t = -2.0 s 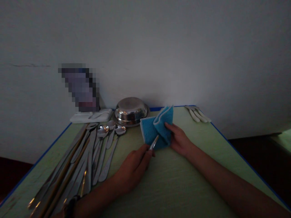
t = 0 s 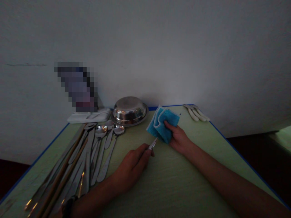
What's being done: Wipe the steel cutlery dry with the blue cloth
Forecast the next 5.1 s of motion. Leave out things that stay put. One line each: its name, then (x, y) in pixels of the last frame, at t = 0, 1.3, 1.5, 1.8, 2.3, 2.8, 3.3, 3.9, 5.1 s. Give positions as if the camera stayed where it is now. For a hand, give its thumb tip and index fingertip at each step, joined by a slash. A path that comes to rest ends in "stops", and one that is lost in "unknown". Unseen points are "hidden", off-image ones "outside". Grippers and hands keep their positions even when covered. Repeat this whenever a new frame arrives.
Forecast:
steel spoon: (156, 140) (156, 142) (156, 143) (156, 145) (157, 138) (154, 138) (159, 142) (159, 146) (157, 143)
left hand: (151, 151)/(153, 157) (156, 154)/(156, 162) (155, 150)/(154, 164) (157, 157)/(157, 163) (153, 150)/(155, 159) (154, 151)/(155, 157) (156, 155)/(157, 163) (160, 172)/(158, 176) (156, 157)/(154, 170)
right hand: (164, 121)/(162, 119) (162, 124)/(160, 121) (162, 125)/(161, 119) (162, 126)/(160, 122) (172, 116)/(163, 116) (163, 123)/(162, 120) (163, 124)/(162, 121) (161, 122)/(159, 121) (164, 124)/(160, 123)

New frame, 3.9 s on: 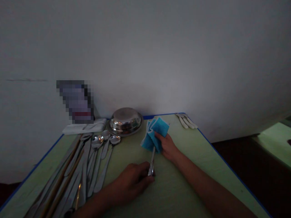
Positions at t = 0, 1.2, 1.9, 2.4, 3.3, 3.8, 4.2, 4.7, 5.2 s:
steel spoon: (153, 154) (152, 152) (154, 144) (152, 146) (151, 150) (152, 146) (150, 150) (150, 150) (148, 146)
left hand: (154, 177)/(153, 182) (151, 164)/(149, 177) (147, 161)/(149, 173) (149, 161)/(149, 171) (150, 164)/(147, 176) (150, 161)/(149, 173) (149, 162)/(150, 172) (150, 164)/(151, 173) (145, 158)/(143, 171)
right hand: (155, 132)/(154, 131) (157, 134)/(155, 133) (160, 126)/(157, 127) (157, 130)/(156, 127) (156, 131)/(155, 127) (158, 127)/(156, 126) (155, 131)/(154, 128) (155, 130)/(154, 128) (158, 126)/(155, 126)

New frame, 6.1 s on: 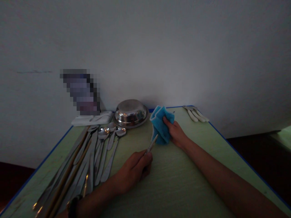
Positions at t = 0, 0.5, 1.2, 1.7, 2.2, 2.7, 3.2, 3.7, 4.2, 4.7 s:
blue cloth: (161, 124) (162, 125) (161, 124) (165, 124) (172, 157) (172, 156) (181, 145) (170, 159) (189, 149) (174, 149)
steel spoon: (155, 139) (148, 135) (154, 141) (158, 106) (149, 153) (146, 153) (152, 147) (141, 146) (161, 145) (157, 142)
left hand: (152, 153)/(148, 172) (144, 143)/(147, 149) (152, 150)/(151, 158) (145, 142)/(145, 153) (145, 143)/(149, 143) (144, 144)/(148, 148) (138, 141)/(142, 141) (140, 150)/(142, 138) (151, 160)/(147, 140) (149, 152)/(145, 137)
right hand: (163, 118)/(159, 120) (163, 121)/(161, 119) (162, 120)/(160, 121) (162, 122)/(161, 129) (168, 154)/(171, 154) (166, 151)/(174, 153) (177, 141)/(180, 144) (164, 150)/(169, 150) (186, 149)/(183, 144) (167, 130)/(164, 134)

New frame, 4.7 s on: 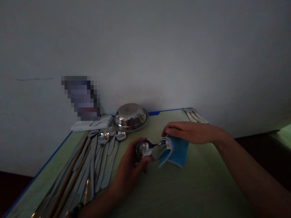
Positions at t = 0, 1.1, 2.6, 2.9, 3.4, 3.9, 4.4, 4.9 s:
blue cloth: (174, 151) (190, 160) (184, 147) (191, 149) (190, 147) (181, 155) (197, 152) (193, 149)
steel spoon: (157, 145) (157, 143) (154, 123) (152, 125) (150, 124) (142, 128) (151, 126) (151, 124)
left hand: (149, 156)/(145, 141) (146, 154)/(143, 139) (139, 138)/(143, 117) (139, 139)/(142, 123) (133, 136)/(132, 124) (147, 136)/(148, 124) (145, 135)/(147, 123) (145, 132)/(144, 120)
right hand: (167, 133)/(164, 137) (170, 144)/(176, 147) (169, 129)/(166, 130) (166, 126)/(170, 132) (164, 126)/(164, 130) (155, 133)/(157, 135) (164, 128)/(168, 135) (163, 127)/(166, 134)

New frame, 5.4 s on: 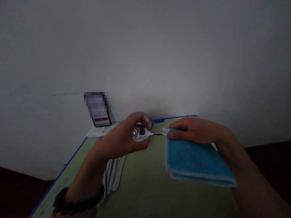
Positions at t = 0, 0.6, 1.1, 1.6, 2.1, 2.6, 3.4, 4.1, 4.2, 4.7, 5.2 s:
blue cloth: (196, 159) (193, 154) (180, 150) (170, 112) (174, 114) (173, 119) (159, 119) (163, 132) (164, 132) (155, 135) (155, 135)
steel spoon: (159, 134) (156, 122) (136, 112) (137, 130) (138, 137) (140, 137) (152, 133) (163, 148) (163, 148) (157, 149) (156, 149)
left hand: (149, 139)/(147, 130) (142, 125)/(139, 111) (126, 105)/(131, 108) (142, 116)/(144, 127) (149, 126)/(150, 134) (150, 129)/(150, 136) (158, 136)/(156, 146) (165, 150)/(165, 160) (163, 153)/(165, 163) (159, 152)/(161, 159) (160, 153)/(162, 159)
right hand: (170, 136)/(173, 142) (172, 131)/(170, 135) (168, 125)/(168, 133) (183, 100)/(172, 104) (179, 107)/(175, 104) (174, 108)/(167, 109) (171, 111)/(161, 111) (167, 126)/(164, 128) (168, 128)/(165, 129) (159, 132)/(157, 133) (161, 130)/(158, 135)

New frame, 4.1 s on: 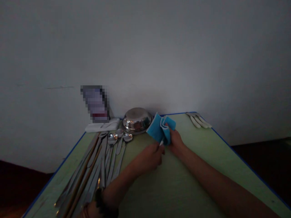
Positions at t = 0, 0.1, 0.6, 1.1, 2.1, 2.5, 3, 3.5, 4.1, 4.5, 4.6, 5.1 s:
blue cloth: (161, 128) (162, 128) (154, 131) (153, 131) (160, 128) (157, 129) (152, 133) (158, 128) stops
steel spoon: (161, 143) (161, 143) (155, 144) (155, 144) (161, 143) (157, 142) (153, 142) (158, 143) stops
left hand: (163, 145)/(163, 155) (161, 148)/(162, 158) (157, 147)/(159, 154) (158, 148)/(160, 154) (162, 153)/(163, 164) (157, 148)/(159, 158) (156, 145)/(158, 154) (160, 149)/(160, 158) (158, 153)/(164, 156) (156, 152)/(160, 160) (156, 152)/(159, 160) (157, 152)/(158, 161)
right hand: (165, 122)/(163, 124) (166, 124)/(163, 126) (158, 128)/(156, 129) (160, 126)/(157, 131) (164, 123)/(161, 124) (160, 126)/(158, 127) (156, 130)/(154, 133) (163, 123)/(160, 125) stops

